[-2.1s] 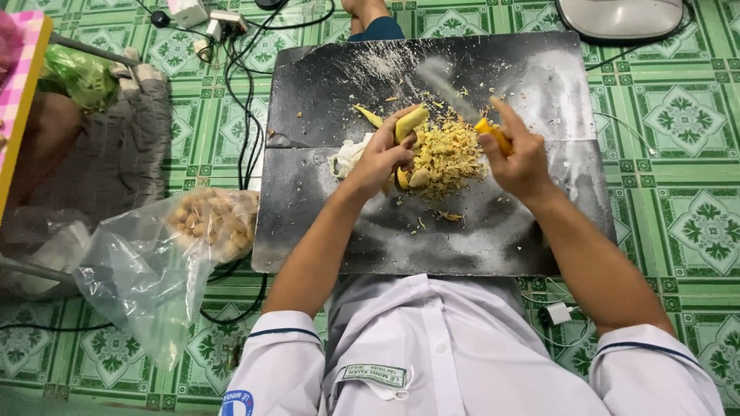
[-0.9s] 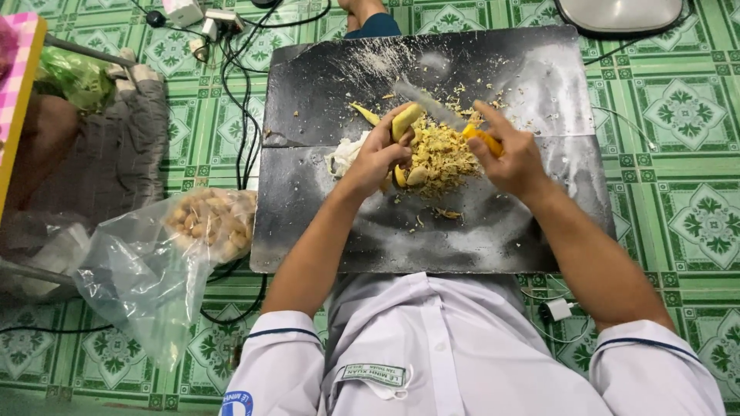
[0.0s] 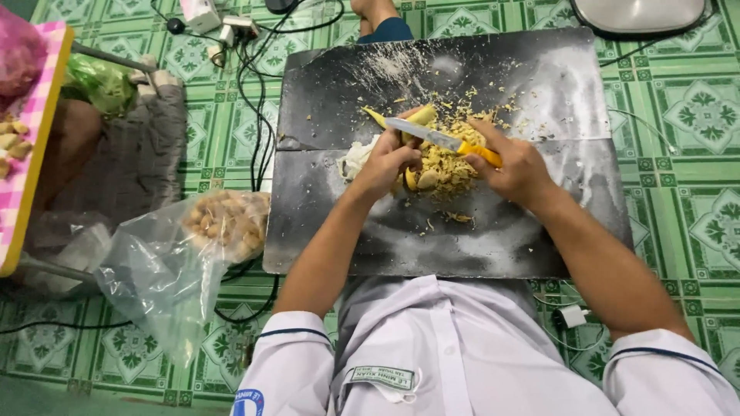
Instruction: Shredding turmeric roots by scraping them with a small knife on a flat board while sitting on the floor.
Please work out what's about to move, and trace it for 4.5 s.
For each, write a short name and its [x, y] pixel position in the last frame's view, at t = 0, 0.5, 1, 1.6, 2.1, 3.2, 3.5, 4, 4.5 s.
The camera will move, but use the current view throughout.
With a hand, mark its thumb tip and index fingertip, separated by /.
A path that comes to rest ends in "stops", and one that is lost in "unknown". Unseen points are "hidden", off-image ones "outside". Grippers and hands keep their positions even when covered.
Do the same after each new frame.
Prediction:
small knife with yellow handle: [445, 141] [450, 132] [440, 142] [457, 123] [462, 120] [451, 140] [462, 122] [439, 140] [439, 144]
right hand: [468, 159]/[471, 119] [469, 152]/[476, 113] [467, 157]/[470, 116] [476, 146]/[479, 110] [479, 143]/[482, 108] [470, 156]/[478, 116] [477, 147]/[485, 108] [465, 156]/[472, 117] [463, 161]/[467, 120]

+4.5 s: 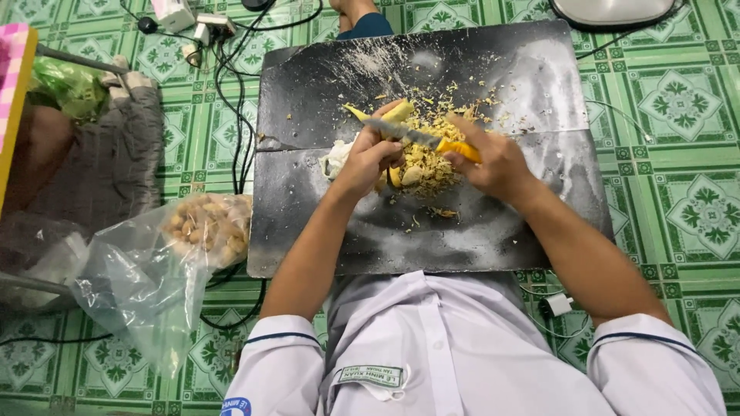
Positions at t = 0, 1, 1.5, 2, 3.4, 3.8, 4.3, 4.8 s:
small knife with yellow handle: [424, 139] [443, 117] [434, 131] [430, 130] [425, 139] [429, 132] [424, 135] [422, 135]
right hand: [448, 155]/[451, 113] [461, 141]/[463, 104] [455, 149]/[458, 108] [451, 150]/[454, 111] [449, 152]/[450, 114] stops

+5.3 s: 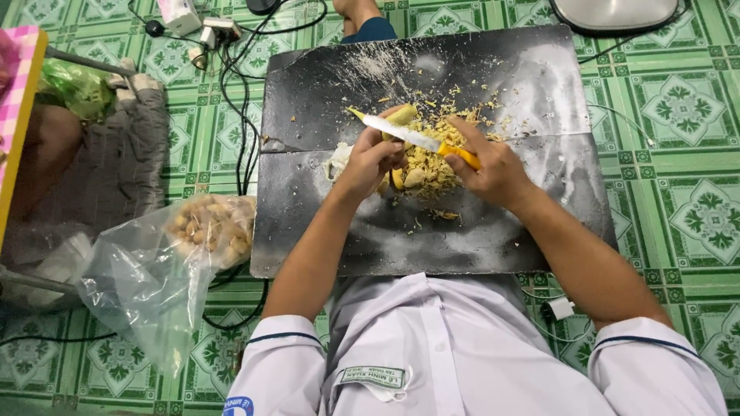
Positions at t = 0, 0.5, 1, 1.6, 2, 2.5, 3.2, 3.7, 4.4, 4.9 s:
right hand: [449, 157]/[450, 118] [449, 157]/[450, 119] [449, 160]/[450, 120] [448, 161]/[451, 120] [448, 161]/[453, 119] [442, 164]/[443, 125] [444, 164]/[445, 122] [440, 167]/[442, 122] [438, 167]/[435, 129] [434, 168]/[438, 124]

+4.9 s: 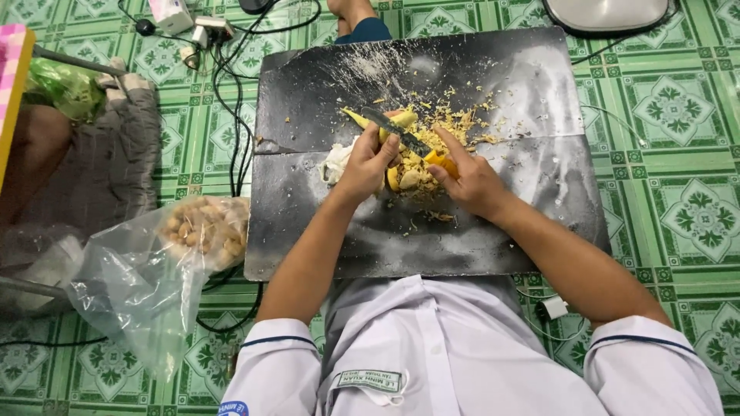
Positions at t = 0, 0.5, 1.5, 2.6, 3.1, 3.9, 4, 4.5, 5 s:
small knife with yellow handle: [413, 143] [415, 144] [465, 110] [451, 120] [426, 145] [454, 117] [455, 118] [447, 125] [446, 125]
peeled yellow turmeric root: [397, 125] [390, 132] [371, 112] [375, 118] [395, 126] [391, 119] [395, 122] [400, 123] [393, 123]
left hand: [396, 138]/[402, 112] [395, 134]/[401, 119] [370, 116]/[378, 102] [361, 110]/[386, 100] [383, 120]/[404, 129] [391, 118]/[407, 117] [396, 122]/[412, 115] [403, 127]/[418, 114] [391, 125]/[409, 108]
right hand: [431, 170]/[435, 127] [432, 168]/[435, 127] [478, 132]/[487, 93] [469, 143]/[476, 105] [452, 160]/[451, 118] [464, 149]/[474, 107] [463, 148]/[475, 105] [460, 151]/[470, 108] [457, 150]/[465, 106]

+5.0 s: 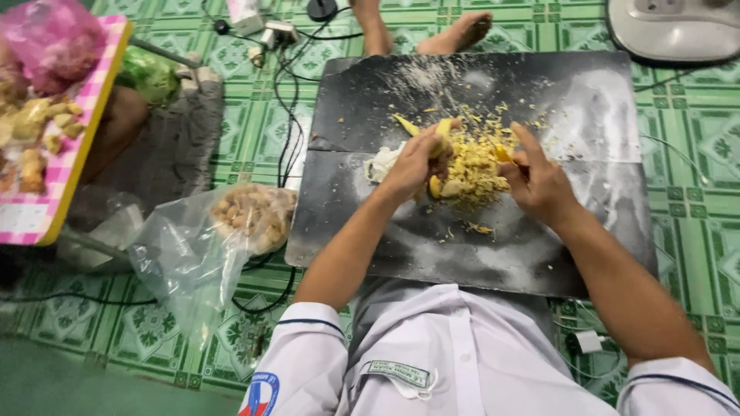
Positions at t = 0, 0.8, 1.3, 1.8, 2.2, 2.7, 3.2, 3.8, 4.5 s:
small knife with yellow handle: [494, 142] [477, 141] [478, 143] [472, 148] [467, 154] [478, 147] [469, 151] [465, 152] [463, 152]
peeled yellow turmeric root: [441, 135] [449, 151] [447, 148] [455, 145] [455, 141] [449, 140] stops
left hand: [438, 137]/[457, 122] [443, 142]/[460, 158] [457, 165]/[454, 135] [461, 155]/[460, 160] [456, 152]/[451, 169] [451, 153]/[453, 127] [441, 151]/[450, 132] [446, 146]/[447, 157] [445, 143]/[449, 156]
right hand: [502, 167]/[515, 125] [508, 165]/[510, 129] [508, 165]/[508, 130] [505, 165]/[500, 132] [501, 166]/[492, 136] [508, 159]/[503, 129] [501, 165]/[493, 135] [494, 168]/[486, 138] [488, 172]/[477, 143]

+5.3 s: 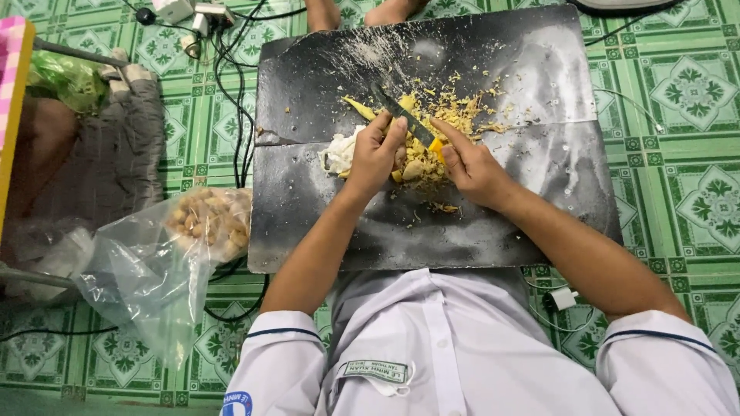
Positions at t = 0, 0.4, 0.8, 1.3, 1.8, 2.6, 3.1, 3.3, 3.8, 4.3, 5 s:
small knife with yellow handle: [419, 128] [417, 130] [418, 136] [426, 127] [428, 119] [418, 136] [414, 132] [430, 111] [428, 117] [428, 119] [442, 106]
peeled yellow turmeric root: [404, 112] [403, 114] [404, 122] [402, 118] [404, 116] [413, 122] [419, 124] [417, 130] [415, 131] [411, 129] [413, 123]
left hand: [397, 122]/[407, 110] [398, 124]/[407, 124] [401, 127]/[394, 144] [399, 135]/[408, 113] [403, 129]/[399, 101] [404, 141]/[414, 116] [408, 143]/[419, 127] [412, 141]/[419, 121] [411, 141]/[420, 124] [408, 137]/[417, 120] [407, 135]/[415, 111]
right hand: [447, 147]/[432, 118] [447, 148]/[433, 120] [448, 151]/[431, 122] [452, 140]/[442, 110] [453, 140]/[449, 105] [443, 155]/[438, 121] [440, 153]/[442, 120] [448, 139]/[451, 109] [449, 141]/[450, 119] [447, 141]/[445, 124] [461, 129]/[457, 117]

